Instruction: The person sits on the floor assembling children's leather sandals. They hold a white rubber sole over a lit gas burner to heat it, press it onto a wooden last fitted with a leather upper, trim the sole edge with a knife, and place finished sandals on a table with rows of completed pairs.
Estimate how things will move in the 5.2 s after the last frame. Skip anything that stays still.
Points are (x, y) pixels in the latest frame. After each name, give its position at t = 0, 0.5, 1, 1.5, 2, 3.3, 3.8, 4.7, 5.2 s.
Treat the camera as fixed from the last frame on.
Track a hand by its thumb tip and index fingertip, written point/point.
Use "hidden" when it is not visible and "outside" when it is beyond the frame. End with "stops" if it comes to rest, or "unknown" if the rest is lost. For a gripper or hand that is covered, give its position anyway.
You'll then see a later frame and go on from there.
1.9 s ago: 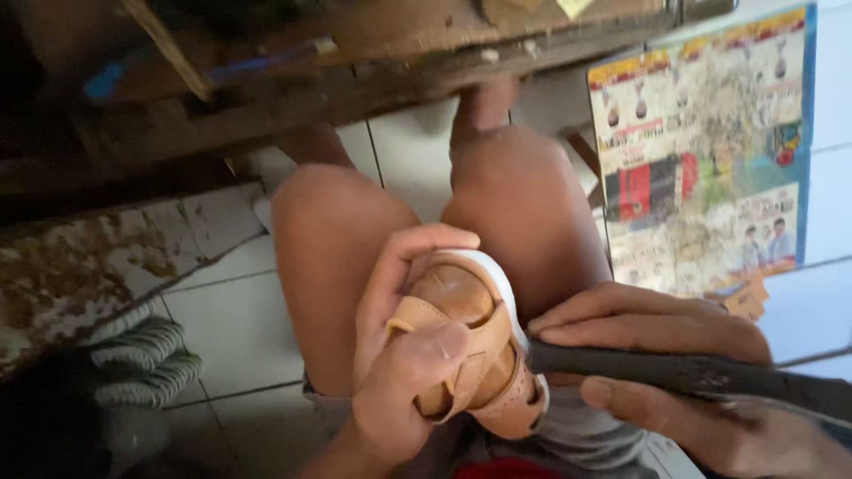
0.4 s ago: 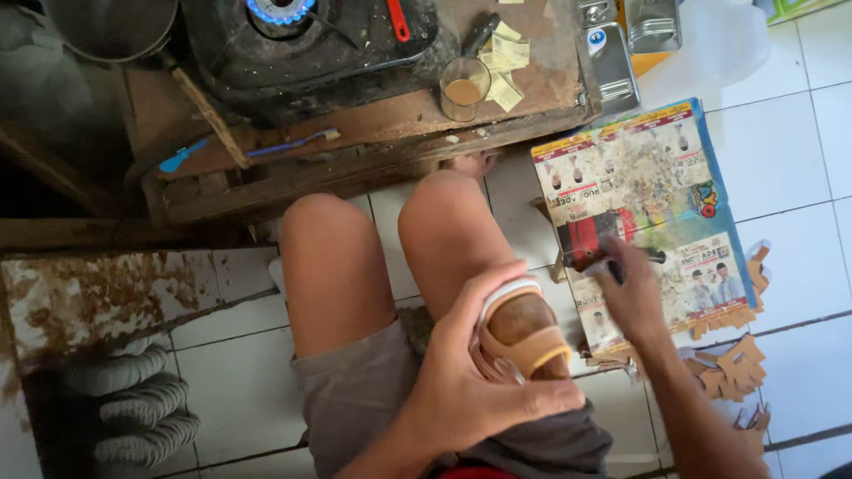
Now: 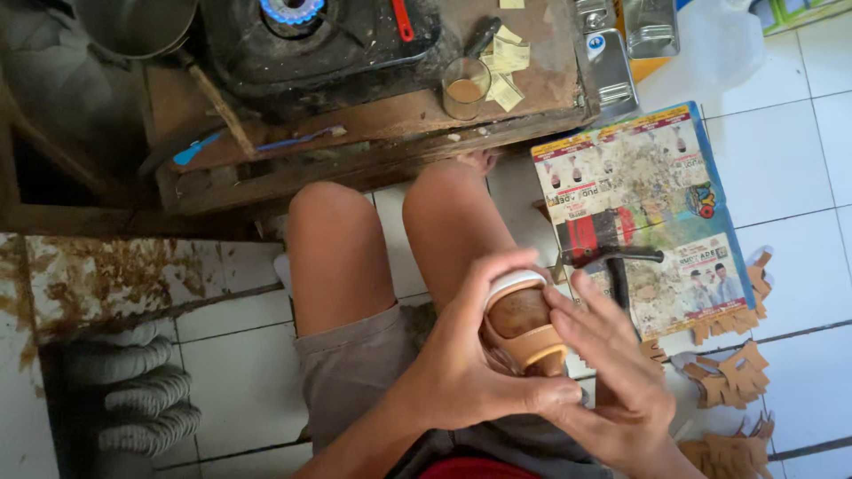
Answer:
tan sandal with white sole on a wooden last: (523, 326) (529, 388) (533, 282) (529, 239) (532, 290) (499, 348) (512, 345) (616, 196) (613, 197)
left hand: (561, 399)/(530, 268) (578, 447)/(567, 338) (527, 277)/(539, 257) (538, 273)/(521, 216) (534, 339)/(528, 236) (518, 379)/(463, 303) (545, 365)/(469, 315) (501, 290)/(503, 261) (497, 287)/(503, 264)
right hand: (521, 392)/(574, 293) (546, 463)/(523, 316) (537, 341)/(573, 294) (541, 234)/(537, 180) (547, 313)/(524, 220) (526, 434)/(533, 310) (550, 432)/(527, 319) (631, 201)/(631, 206) (615, 207)/(628, 202)

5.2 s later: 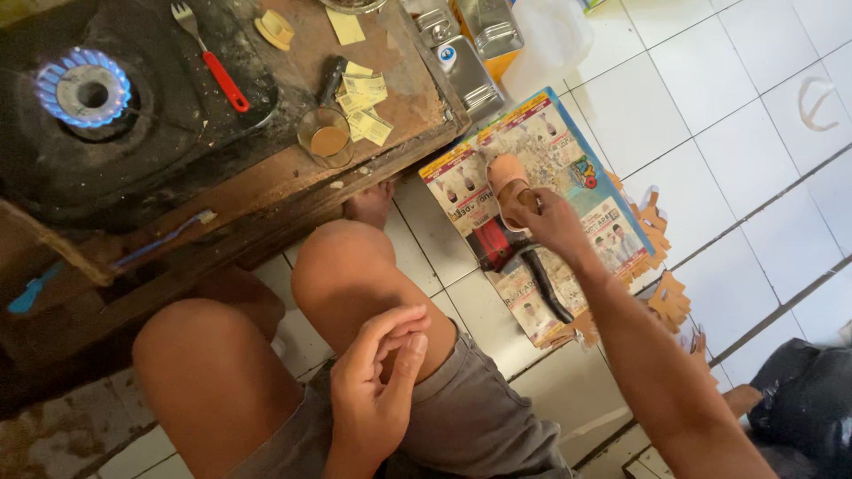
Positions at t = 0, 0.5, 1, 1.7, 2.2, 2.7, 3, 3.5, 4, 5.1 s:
tan sandal with white sole on a wooden last: (511, 190) (471, 152) (414, 262) (435, 286) (367, 419) (295, 403) outside outside outside outside
left hand: (417, 339)/(416, 312) (399, 290)/(398, 262) (417, 269)/(419, 217) (460, 306)/(431, 248) (326, 458)/(366, 320) outside/(207, 407) outside outside outside outside/(153, 469)
right hand: (514, 201)/(526, 190) (494, 196)/(470, 195) (448, 271)/(413, 277) (438, 277)/(414, 224) (369, 417)/(293, 373) (290, 347)/(259, 340) (292, 268)/(273, 271) (318, 261)/(298, 248) (331, 270)/(301, 247) (358, 285)/(328, 326)

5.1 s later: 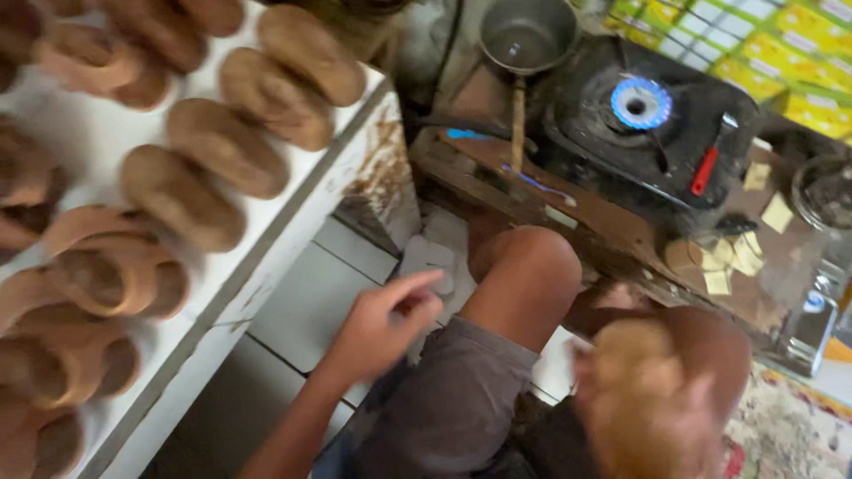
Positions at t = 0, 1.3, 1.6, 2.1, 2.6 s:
soleless tan sandal upper on a wooden last: (642, 392) outside outside outside outside
white rubber sole: hidden (400, 251) (429, 247) (668, 46) (639, 39)
left hand: (435, 305)/(439, 273) (419, 255)/(401, 254) (433, 235)/(430, 222) (655, 76)/(668, 16) (644, 56)/(615, 6)
right hand: (659, 347)/(592, 337) (843, 278)/(773, 232) (824, 274)/(767, 234) (797, 258)/(744, 223) (793, 255)/(737, 224)

